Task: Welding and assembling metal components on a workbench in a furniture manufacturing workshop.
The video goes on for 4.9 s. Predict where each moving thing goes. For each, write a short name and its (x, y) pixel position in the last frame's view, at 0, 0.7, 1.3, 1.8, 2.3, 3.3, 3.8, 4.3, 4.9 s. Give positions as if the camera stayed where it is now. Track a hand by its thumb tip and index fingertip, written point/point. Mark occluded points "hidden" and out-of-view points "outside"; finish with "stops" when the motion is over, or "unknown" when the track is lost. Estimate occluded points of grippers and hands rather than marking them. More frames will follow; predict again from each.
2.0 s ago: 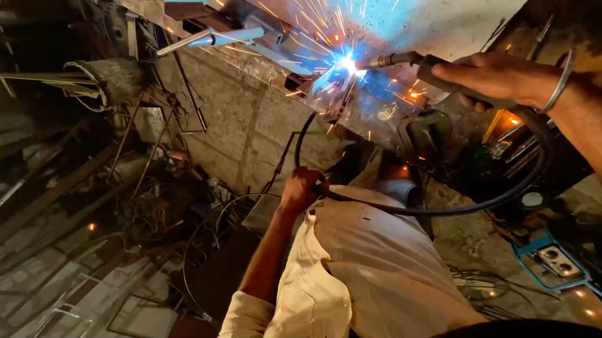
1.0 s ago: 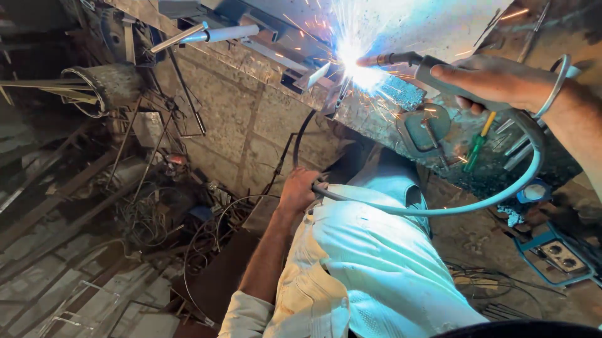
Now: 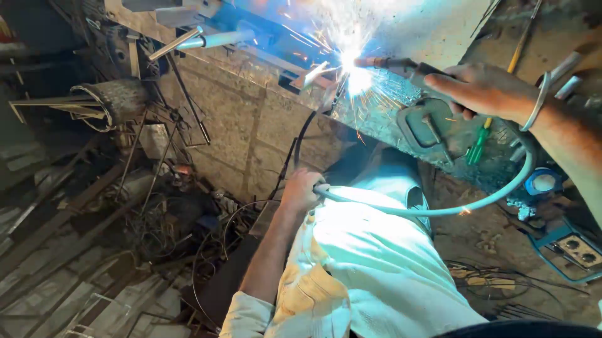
black MIG welding torch with cable: (427, 74) (422, 87) (461, 62) (456, 53) (458, 51) (452, 47) (455, 43) (448, 42) (452, 40)
left hand: (328, 187)/(320, 183) (323, 186)/(318, 184) (312, 179)/(307, 174) (309, 176)/(303, 172) (306, 175)/(300, 172) stops
right hand: (431, 82)/(445, 102) (422, 99)/(430, 108) (467, 73)/(467, 102) (457, 67)/(450, 90) (458, 62)/(450, 87) (450, 60)/(445, 98) (454, 55)/(446, 85) (446, 54)/(443, 94) (448, 55)/(446, 90)

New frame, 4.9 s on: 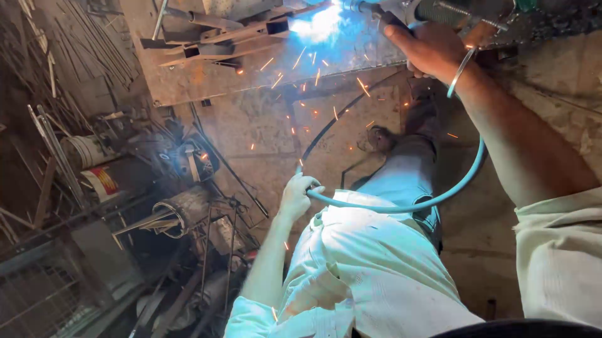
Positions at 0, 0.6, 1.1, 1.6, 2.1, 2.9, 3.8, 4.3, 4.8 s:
black MIG welding torch with cable: (392, 23) (395, 24) (418, 5) outside (588, 166) (410, 127) (410, 115) (411, 107) (412, 110)
left hand: (322, 190)/(316, 188) (327, 189)/(319, 188) (328, 180)/(322, 177) (321, 165)/(316, 161) (352, 140)/(350, 126) (388, 112)/(385, 97) (392, 117)/(388, 110) (390, 110)/(397, 100) (393, 109)/(384, 109)
right hand: (388, 34)/(411, 65) (391, 35)/(414, 64) (416, 13)/(421, 41) outside outside/(552, 170) (405, 137)/(393, 133) (409, 130)/(391, 125) (409, 122)/(393, 122) (413, 128)/(395, 128)

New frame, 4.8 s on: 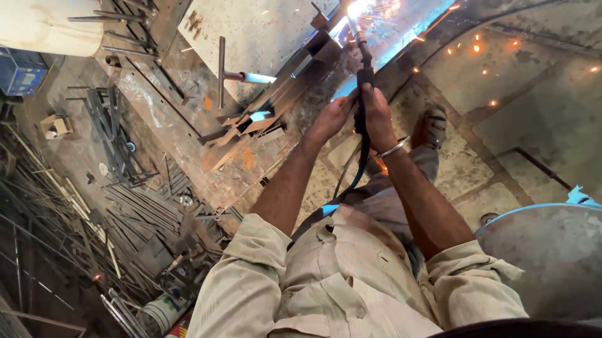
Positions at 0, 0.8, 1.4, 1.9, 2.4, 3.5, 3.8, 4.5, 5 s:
left hand: (353, 93)/(351, 102) (352, 96)/(354, 97) (354, 95)/(351, 109) (354, 92)/(354, 101) (352, 95)/(349, 107) (350, 97)/(338, 109) (348, 96)/(343, 108) (343, 98)/(347, 95) (347, 98)/(346, 98)
right hand: (370, 85)/(360, 99) (370, 86)/(357, 100) (369, 86)/(355, 98) (370, 88)/(358, 99) (366, 86)/(355, 99) (365, 88)/(351, 100) (364, 88)/(354, 100) (355, 89)/(347, 101) (358, 90)/(350, 98)

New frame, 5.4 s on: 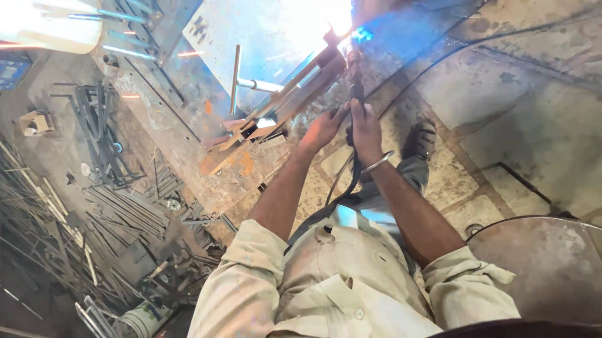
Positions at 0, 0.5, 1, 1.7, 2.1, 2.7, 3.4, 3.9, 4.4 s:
black MIG welding torch with cable: (357, 94) (356, 93) (432, 110) (204, 125) (169, 116) (178, 122) (146, 127) stops
left hand: (347, 106)/(345, 108) (345, 106)/(344, 111) (342, 140)/(339, 129) (305, 162)/(315, 150) (164, 106)/(181, 102) (188, 109)/(197, 108) (187, 149)/(178, 151) (181, 172)/(165, 173) (194, 185)/(183, 181)
right hand: (356, 100)/(347, 110) (353, 101)/(349, 107) (442, 104)/(419, 113) (209, 165)/(198, 135) (275, 93)/(275, 75) outside outside outside outside

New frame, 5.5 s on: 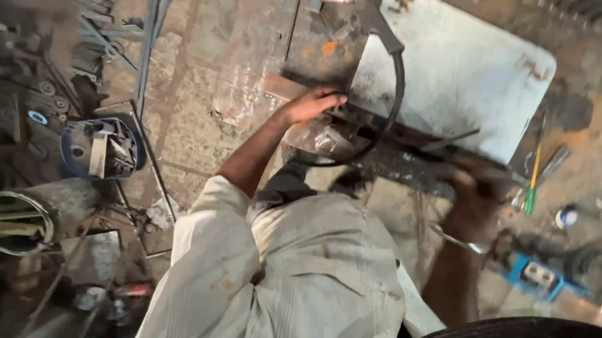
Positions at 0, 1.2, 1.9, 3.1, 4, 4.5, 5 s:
black MIG welding torch with cable: (384, 30) (384, 30) outside (270, 194) (271, 139) (287, 137) (311, 147)
left hand: (344, 97)/(345, 96) (372, 18)/(368, 42) (359, 70)/(371, 65) (399, 97)/(401, 94) (367, 158)/(385, 149) (353, 174)/(369, 167) (359, 167)/(376, 162)
right hand: (469, 173)/(472, 164) (357, 93)/(368, 93) (386, 2)/outside (274, 187)/(279, 179) (267, 137)/(269, 134) (283, 137)/(279, 128) (308, 151)/(305, 140)

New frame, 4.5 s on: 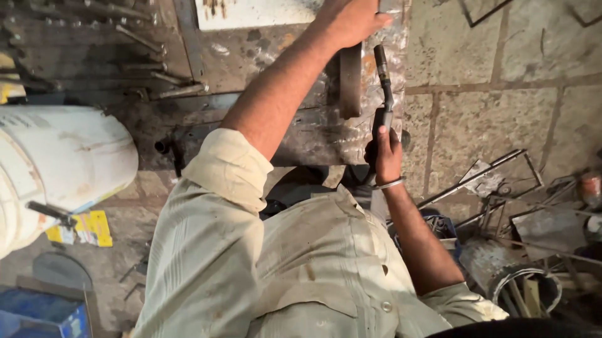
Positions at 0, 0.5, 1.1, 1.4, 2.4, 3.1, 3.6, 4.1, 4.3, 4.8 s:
black MIG welding torch with cable: (382, 124) (381, 92) (299, 132) (293, 117) (210, 138) stops
small flat metal bracket: hidden hidden hidden outside outside (378, 46) (355, 57) (333, 46) (332, 49) (342, 51)
left hand: (390, 20)/(372, 7) (377, 20)/(362, 4) (371, 22)/(348, 27) (361, 24)/(339, 28) (343, 32)/(321, 38) (336, 40)/(314, 38) (337, 51)/(327, 51) (336, 51)/(329, 53) (336, 56)/(330, 58) (345, 67)/(328, 62)
right hand: (384, 128)/(377, 137) (387, 92)/(376, 103) (294, 141)/(301, 126) (289, 135)/(294, 114) (351, 34)/(359, 23) (371, 53)/(380, 49) (372, 47)/(373, 33) (354, 52)/(354, 36) (349, 55)/(350, 44) (356, 60)/(365, 34)

